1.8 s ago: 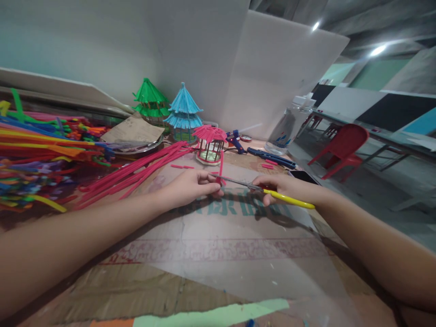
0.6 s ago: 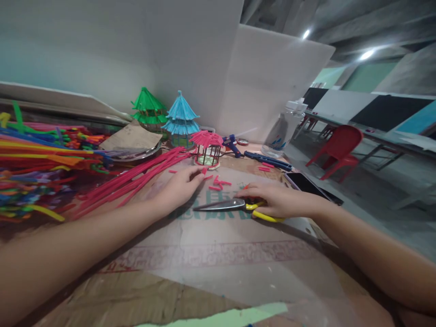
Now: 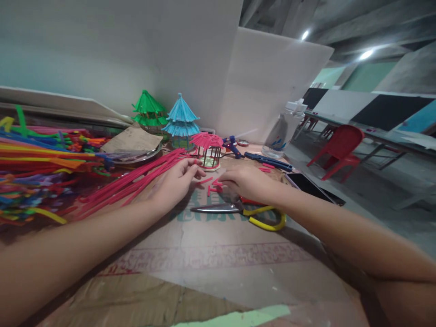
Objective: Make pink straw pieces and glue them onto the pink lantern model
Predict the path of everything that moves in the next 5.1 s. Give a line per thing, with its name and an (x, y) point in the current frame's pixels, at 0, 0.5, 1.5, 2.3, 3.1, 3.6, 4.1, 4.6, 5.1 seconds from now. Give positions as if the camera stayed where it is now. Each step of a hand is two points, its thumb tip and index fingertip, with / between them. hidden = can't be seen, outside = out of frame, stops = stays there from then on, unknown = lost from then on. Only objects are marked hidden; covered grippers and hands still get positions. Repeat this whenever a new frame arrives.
short pink pipe cleaner pieces: (205, 180) (207, 173) (217, 180) (216, 184) stops
left hand: (202, 166)/(202, 166) (209, 168)/(209, 172) (217, 187)/(218, 193) (217, 187)/(217, 194) (217, 189)/(217, 193) (218, 191)/(216, 197) (218, 193)/(216, 198) (217, 190)/(215, 195) (217, 186)/(215, 195)
right hand: (225, 182)/(220, 184) (215, 180)/(213, 180) (218, 177)/(219, 174) (215, 182)/(217, 183) (214, 182)/(216, 184) (217, 177)/(217, 178) (218, 176)/(220, 182) (214, 181)/(217, 182) (214, 182)/(217, 183)

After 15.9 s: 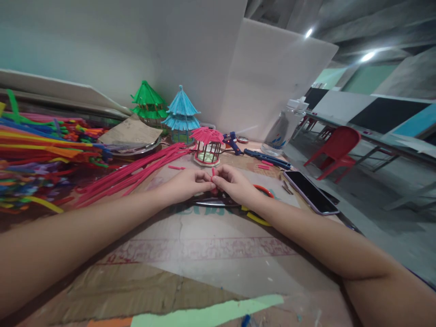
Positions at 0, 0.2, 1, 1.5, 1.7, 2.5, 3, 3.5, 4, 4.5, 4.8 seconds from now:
scissors with yellow and orange handles: (240, 207) (240, 207) (240, 207) (240, 207) (240, 207) (240, 207) (240, 207) (240, 207) (240, 207) (243, 205) (259, 191)
right hand: (211, 178)/(214, 179) (210, 177)/(214, 179) (211, 178)/(214, 179) (211, 177)/(215, 179) (211, 177)/(215, 179) (212, 176)/(216, 178) (213, 176)/(215, 178) (211, 177)/(215, 179) (237, 183)/(232, 179) (257, 208)/(232, 198) (261, 197)/(245, 189)

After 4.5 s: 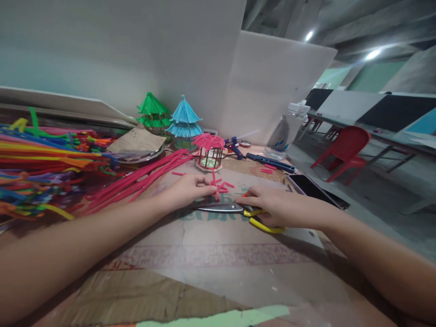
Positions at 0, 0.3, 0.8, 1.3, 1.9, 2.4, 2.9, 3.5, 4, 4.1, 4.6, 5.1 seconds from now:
scissors with yellow and orange handles: (245, 211) (260, 196) (264, 190) (260, 195) (261, 195) (267, 183) (257, 191) (264, 190) (266, 193) (265, 193) (264, 191) (259, 187)
short pink pipe cleaner pieces: (215, 185) (214, 183) (215, 186) (217, 188) (217, 186) (218, 195) (212, 191) stops
small pink pipe cleaner offcut: hidden hidden hidden hidden hidden hidden hidden (191, 153) (267, 226) hidden hidden hidden
left hand: (220, 188)/(215, 194) (219, 186)/(213, 190) (220, 192)/(215, 196) (220, 196)/(218, 200) (220, 193)/(219, 198) (219, 194)/(217, 198) (216, 185)/(215, 185) (192, 158)/(188, 161) (249, 206)/(251, 208) (269, 231)/(280, 225) (225, 192)/(217, 191) (215, 178)/(216, 180)
right hand: (259, 213)/(234, 203) (262, 203)/(246, 194) (260, 203)/(254, 188) (259, 209)/(255, 200) (260, 207)/(258, 203) (264, 194)/(261, 187) (264, 200)/(254, 190) (264, 200)/(256, 192) (264, 200)/(255, 191) (265, 200)/(256, 191) (265, 201)/(255, 190) (245, 194)/(242, 192)

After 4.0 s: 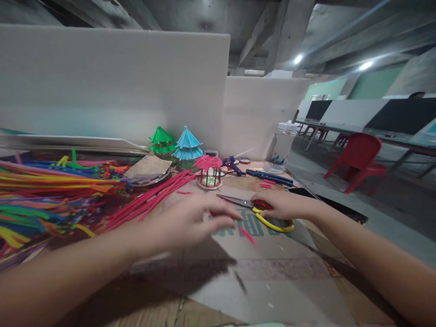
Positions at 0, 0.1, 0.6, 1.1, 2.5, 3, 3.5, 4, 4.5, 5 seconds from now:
scissors with yellow and orange handles: (253, 207) (252, 207) (251, 205) (239, 202) (249, 195) (255, 197) stops
long pink pipe cleaner: hidden hidden hidden hidden hidden (165, 180) (175, 154) (193, 172) (270, 157) (263, 158)
left hand: (231, 218)/(237, 221) (244, 238)/(257, 234) (221, 209)/(215, 208) (212, 196)/(214, 197) (184, 186)/(186, 187) (168, 189)/(163, 194) (177, 155)/(175, 160) (211, 191)/(210, 194) (201, 203)/(200, 206) (202, 206)/(199, 211)
right hand: (261, 215)/(252, 206) (261, 215)/(253, 206) (261, 216)/(252, 206) (240, 210)/(238, 207) (240, 193)/(235, 189) (239, 193)/(235, 190) (238, 191)/(234, 187) (217, 220)/(215, 227) (227, 197)/(226, 209) (220, 208)/(218, 215)

